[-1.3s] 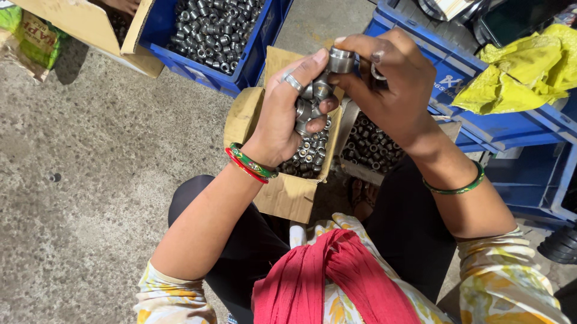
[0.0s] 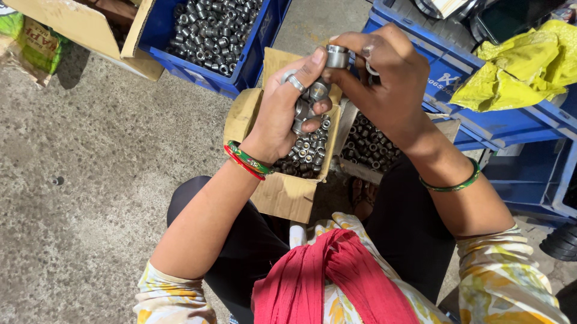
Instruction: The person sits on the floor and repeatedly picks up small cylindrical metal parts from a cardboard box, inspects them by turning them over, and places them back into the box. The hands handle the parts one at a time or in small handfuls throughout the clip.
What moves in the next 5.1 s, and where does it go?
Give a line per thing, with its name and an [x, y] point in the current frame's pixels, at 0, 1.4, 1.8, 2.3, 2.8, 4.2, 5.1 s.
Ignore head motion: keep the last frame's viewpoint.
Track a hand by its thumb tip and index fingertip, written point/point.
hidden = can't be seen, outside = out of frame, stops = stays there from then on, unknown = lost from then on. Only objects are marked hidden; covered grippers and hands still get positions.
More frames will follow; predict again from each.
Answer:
handful of cylindrical metal parts: [308, 103] [308, 106] [307, 106] [305, 109] [304, 107] [301, 105] [293, 99]
small bunch of metal parts: [371, 68] [374, 71] [375, 73] [372, 77] [363, 73] [360, 76] [355, 75]
cylindrical metal part: [337, 57] [341, 61] [339, 61] [341, 67] [325, 63] [371, 43] hidden
left hand: [316, 55]/[330, 76] [322, 60]/[336, 67] [316, 59]/[330, 76] [326, 66]/[336, 72] [304, 53]/[327, 79] [294, 53]/[329, 63] [289, 47]/[311, 66]
right hand: [324, 65]/[339, 43] [327, 66]/[343, 51] [325, 67]/[341, 48] [326, 74]/[344, 59] [325, 83]/[326, 53] [380, 39]/[359, 47] [317, 76]/[315, 47]

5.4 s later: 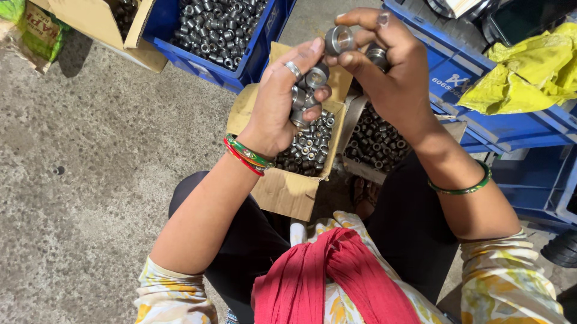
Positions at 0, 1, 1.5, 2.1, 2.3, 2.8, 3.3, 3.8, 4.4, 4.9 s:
handful of cylindrical metal parts: [307, 93] [304, 68] [301, 70] [299, 63] [299, 62] [298, 68] [308, 92] [311, 97] [310, 93] [308, 93]
small bunch of metal parts: [376, 58] [378, 74] [377, 71] [374, 80] [370, 83] [371, 77] [382, 62] [382, 68] [378, 66] [374, 65]
cylindrical metal part: [339, 40] [351, 44] [343, 48] [347, 46] [345, 44] [341, 47] [345, 47] [350, 56] [349, 49] [347, 50]
left hand: [312, 44]/[331, 53] [337, 58]/[335, 40] [327, 48]/[338, 46] [331, 50]/[335, 38] [330, 49]/[338, 40] [329, 53]/[337, 42] [333, 53]/[335, 41] [331, 51]/[348, 56] [333, 49]/[346, 61] [329, 45]/[344, 56]
right hand: [342, 56]/[345, 26] [368, 35]/[348, 37] [343, 64]/[358, 40] [360, 43]/[349, 40] [359, 46]/[355, 42] [348, 53]/[358, 41] [337, 57]/[352, 37] stops

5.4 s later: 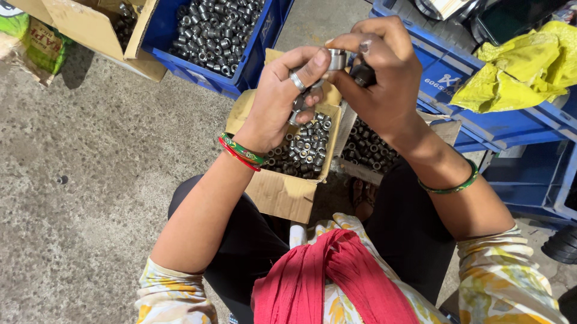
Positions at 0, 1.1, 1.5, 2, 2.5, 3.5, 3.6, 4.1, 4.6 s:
handful of cylindrical metal parts: [300, 101] [300, 100] [288, 89] [291, 93] [298, 97] [299, 89] [299, 89] [303, 80] [303, 83]
small bunch of metal parts: [362, 72] [360, 68] [375, 58] [336, 96] [349, 68] [363, 81] [366, 78] [361, 81] [355, 91]
cylindrical metal part: [336, 59] [333, 55] [373, 30] hidden hidden hidden hidden hidden hidden
cylindrical metal part: hidden hidden hidden [301, 68] [315, 55] [334, 66] [335, 63] [333, 66] [322, 74]
left hand: [321, 55]/[333, 65] [315, 51]/[330, 66] [280, 37]/[302, 47] [285, 55]/[302, 24] [302, 51]/[315, 27] [329, 70]/[334, 56] [327, 70]/[334, 56] [328, 70]/[334, 57] [340, 81]/[331, 55]
right hand: [325, 70]/[337, 47] [323, 65]/[335, 44] [404, 7]/[366, 26] [317, 62]/[303, 56] [315, 66]/[314, 46] [327, 67]/[335, 49] [326, 66]/[334, 47] [334, 69]/[337, 56] [323, 76]/[329, 59]

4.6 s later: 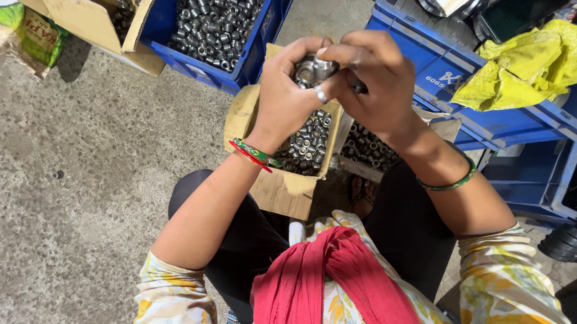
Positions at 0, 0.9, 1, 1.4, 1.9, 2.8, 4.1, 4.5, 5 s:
handful of cylindrical metal parts: [305, 76] [291, 83] [289, 81] [293, 81] [307, 97] [300, 85] [295, 94] [306, 104] [305, 99]
small bunch of metal parts: [358, 85] [382, 47] [383, 46] [373, 59] [362, 74] [379, 65] hidden [348, 80] [376, 55]
cylindrical metal part: [325, 67] [349, 31] [348, 34] [393, 129] hidden hidden hidden hidden hidden
cylindrical metal part: hidden hidden hidden hidden [321, 67] [342, 50] hidden hidden hidden
cylindrical metal part: hidden hidden hidden hidden hidden hidden hidden [309, 81] [339, 43]
left hand: [343, 74]/[333, 47] [290, 44]/[303, 34] [286, 50]/[296, 35] [288, 48]/[298, 35] [320, 56]/[318, 35] [334, 61]/[334, 29] [273, 26]/[311, 40] [284, 25]/[323, 41] [326, 55]/[337, 27]
right hand: [326, 68]/[332, 51] [338, 43]/[350, 20] [341, 51]/[348, 30] [392, 99]/[384, 79] [325, 82]/[327, 51] [344, 55]/[349, 36] [360, 84]/[359, 65] [316, 84]/[313, 61] [337, 56]/[348, 34]

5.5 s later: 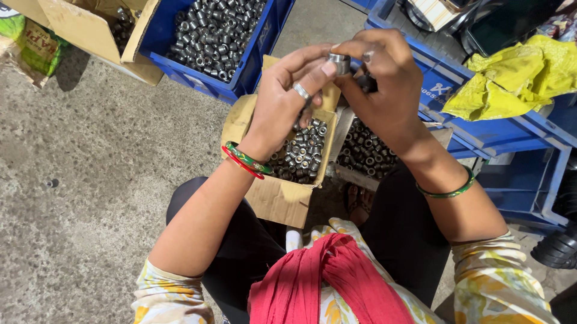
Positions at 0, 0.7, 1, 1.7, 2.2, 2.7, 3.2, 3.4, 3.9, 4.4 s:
handful of cylindrical metal parts: [305, 110] [302, 89] [303, 90] [286, 96] [296, 107] [288, 119] [295, 126] [295, 126] hidden hidden
small bunch of metal parts: [366, 81] [361, 91] [360, 95] hidden hidden [365, 87] [370, 92] [378, 85] [374, 95] [370, 95]
cylindrical metal part: [339, 65] [333, 71] [330, 76] [372, 102] hidden hidden hidden hidden hidden hidden
cylindrical metal part: hidden hidden hidden hidden [303, 92] [327, 70] [339, 74] stops
left hand: [327, 68]/[337, 50] [340, 80]/[336, 64] [344, 86]/[335, 67] [256, 30]/[288, 38] [268, 23]/[306, 41] [308, 56]/[318, 50] [323, 77]/[331, 61] [328, 80]/[333, 59] [334, 86]/[332, 59] [340, 85]/[327, 39]
right hand: [335, 68]/[344, 53] [337, 72]/[338, 59] [329, 81]/[336, 64] [371, 105]/[376, 93] [321, 106]/[314, 77] [338, 84]/[339, 62] [332, 81]/[343, 62] [341, 77]/[349, 64] [339, 79]/[346, 67] [336, 77]/[348, 65]

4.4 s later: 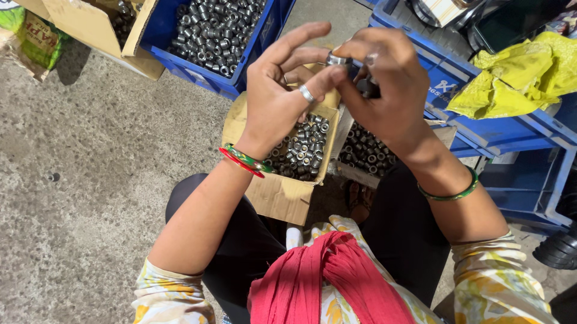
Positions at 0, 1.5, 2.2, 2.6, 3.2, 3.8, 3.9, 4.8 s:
small bunch of metal parts: [368, 86] [371, 89] [371, 88] [374, 86] [376, 72] [378, 75] [379, 73] [373, 71]
cylindrical metal part: [339, 64] [339, 70] [339, 70] [342, 69] [353, 70] [347, 61] [347, 61] [341, 56]
left hand: [338, 76]/[326, 29] [334, 78]/[318, 7] [328, 72]/[326, 13] [332, 74]/[325, 5] [333, 78]/[336, 20] [337, 67]/[332, 18] [332, 65]/[333, 19] [330, 58]/[329, 30]
right hand: [333, 67]/[345, 55] [334, 70]/[341, 54] [331, 73]/[340, 55] [332, 71]/[342, 54] [347, 83]/[347, 62] [336, 64]/[350, 49] [337, 65]/[350, 47] [331, 67]/[340, 40]

